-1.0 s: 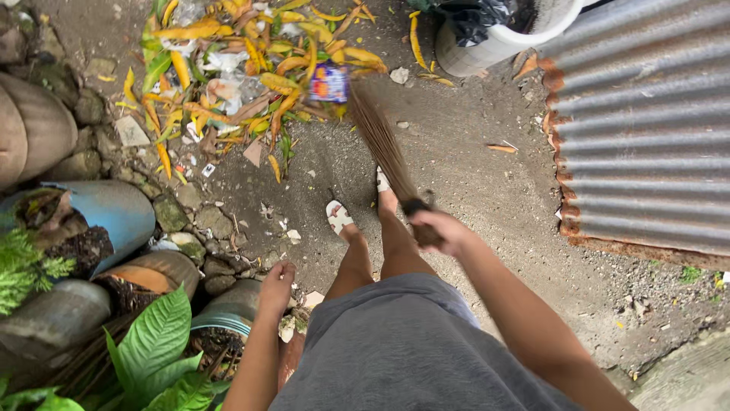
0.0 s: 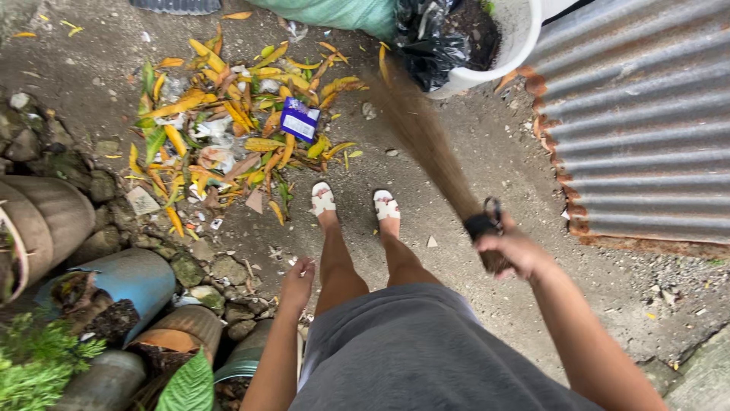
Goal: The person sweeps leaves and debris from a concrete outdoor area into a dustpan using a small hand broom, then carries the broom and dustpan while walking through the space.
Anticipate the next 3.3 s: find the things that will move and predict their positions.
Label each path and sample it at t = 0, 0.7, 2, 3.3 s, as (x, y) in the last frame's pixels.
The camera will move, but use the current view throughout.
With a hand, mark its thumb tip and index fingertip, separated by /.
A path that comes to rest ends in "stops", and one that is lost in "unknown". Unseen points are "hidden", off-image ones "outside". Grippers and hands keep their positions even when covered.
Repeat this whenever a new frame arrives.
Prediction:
brown stick hand broom: (445, 177) (422, 176) (437, 216) (493, 231)
black plastic bag: (429, 43) (429, 43) (429, 43) (420, 16)
left hand: (310, 265)/(306, 258) (241, 265)/(242, 260) (307, 178)/(308, 174) (436, 68)/(433, 51)
right hand: (474, 242)/(483, 214) (429, 248)/(455, 220) (460, 306)/(474, 261) (510, 301)/(515, 275)

